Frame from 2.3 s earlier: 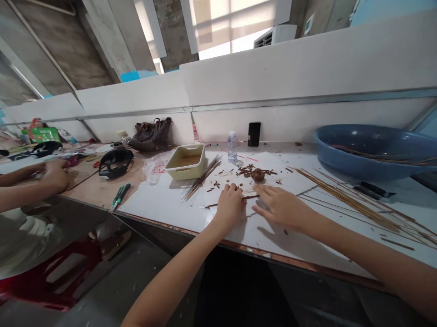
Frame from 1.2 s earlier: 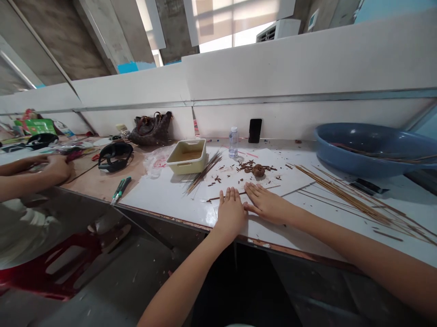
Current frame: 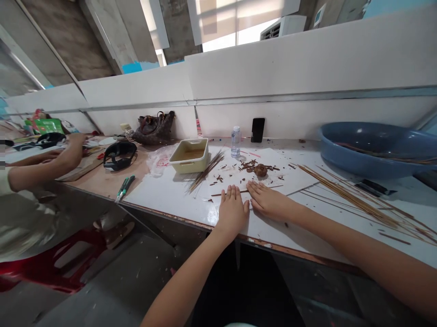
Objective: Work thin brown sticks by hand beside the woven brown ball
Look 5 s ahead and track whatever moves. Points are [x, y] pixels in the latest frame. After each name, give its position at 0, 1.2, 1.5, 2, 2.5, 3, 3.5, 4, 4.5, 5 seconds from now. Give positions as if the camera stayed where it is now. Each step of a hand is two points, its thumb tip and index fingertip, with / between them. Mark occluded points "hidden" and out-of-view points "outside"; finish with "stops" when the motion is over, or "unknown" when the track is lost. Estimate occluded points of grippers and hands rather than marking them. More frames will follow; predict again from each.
left hand: [247, 200]/[237, 187] [247, 200]/[238, 188] [247, 198]/[238, 186] [249, 206]/[239, 192] [249, 206]/[239, 192] [249, 207]/[240, 193] [250, 207]/[242, 195] [249, 207]/[241, 195] [244, 211]/[240, 196] [241, 208]/[241, 194]
right hand: [252, 199]/[244, 186] [250, 199]/[246, 185] [251, 198]/[245, 185] [252, 202]/[247, 190] [253, 202]/[247, 191] [256, 195]/[247, 186] [253, 196]/[246, 193] [254, 198]/[245, 194] [243, 208]/[244, 188] [244, 211]/[245, 190]

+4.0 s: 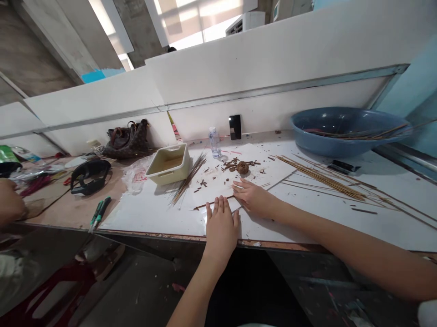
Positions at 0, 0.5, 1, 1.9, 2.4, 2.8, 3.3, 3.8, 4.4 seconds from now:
thin stick coated in brown paste: [231, 197] [230, 196] [231, 196] [230, 195] [231, 199] [232, 199] [240, 190] stops
left hand: [235, 209]/[226, 197] [231, 214]/[226, 199] [228, 212]/[227, 196] [228, 208]/[223, 192] [232, 211]/[225, 198] [231, 209]/[230, 198] [239, 196]/[241, 198] stops
right hand: [239, 198]/[231, 195] [230, 211]/[229, 190] [231, 214]/[230, 192] [229, 207]/[226, 189] [240, 206]/[230, 188] [239, 198]/[237, 201] [244, 192]/[240, 193] [244, 192]/[239, 191] [244, 192]/[238, 190]

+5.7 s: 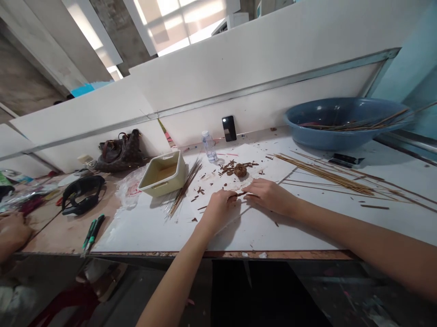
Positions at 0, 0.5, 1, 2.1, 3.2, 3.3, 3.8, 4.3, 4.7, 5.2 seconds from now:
left hand: [234, 199]/[239, 203] [239, 200]/[244, 199] [237, 199]/[241, 204] [240, 200]/[242, 202] [240, 200]/[244, 202] [239, 200]/[243, 200] [239, 199]/[241, 200] [237, 199]/[239, 202] [237, 197]/[239, 201] [236, 208]/[230, 194]
right hand: [245, 197]/[240, 194] [243, 200]/[239, 200] [244, 200]/[239, 197] [245, 203]/[240, 203] [247, 202]/[241, 204] [246, 201]/[241, 202] [243, 200]/[240, 200] [242, 199]/[239, 199] [242, 197]/[240, 198] [243, 199]/[238, 193]

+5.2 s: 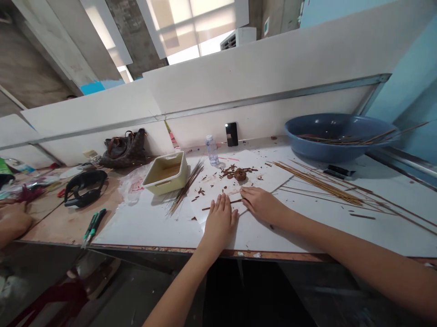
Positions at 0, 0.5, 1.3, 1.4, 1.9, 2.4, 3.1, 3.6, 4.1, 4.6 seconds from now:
left hand: [234, 209]/[230, 196] [233, 218]/[229, 203] [233, 220]/[227, 205] [234, 225]/[229, 208] [232, 218]/[227, 203] [232, 212]/[225, 199] [232, 215]/[224, 201] [230, 212]/[222, 198] [232, 212]/[223, 199] [234, 214]/[224, 201]
right hand: [241, 201]/[237, 196] [235, 221]/[235, 197] [236, 226]/[234, 200] [239, 233]/[237, 204] [235, 222]/[233, 197] [232, 218]/[234, 196] [234, 221]/[233, 198] [233, 216]/[233, 194] [234, 217]/[233, 196] [240, 221]/[237, 197]

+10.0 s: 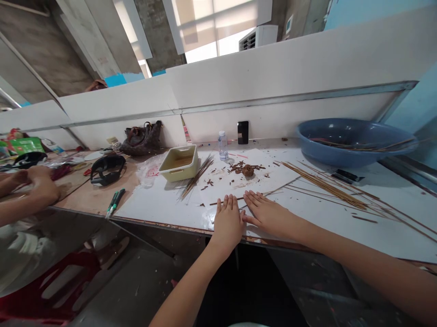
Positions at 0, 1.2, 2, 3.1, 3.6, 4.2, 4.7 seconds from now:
left hand: [242, 209]/[236, 197] [241, 214]/[237, 199] [239, 209]/[238, 197] [247, 197]/[250, 198] [245, 196]/[250, 200] [245, 196]/[250, 199] [244, 198]/[247, 198]
right hand: [242, 219]/[240, 196] [243, 221]/[241, 199] [251, 196]/[250, 199] [251, 196]/[249, 198] [250, 196]/[250, 201] [248, 196]/[248, 201] [249, 197]/[247, 197]

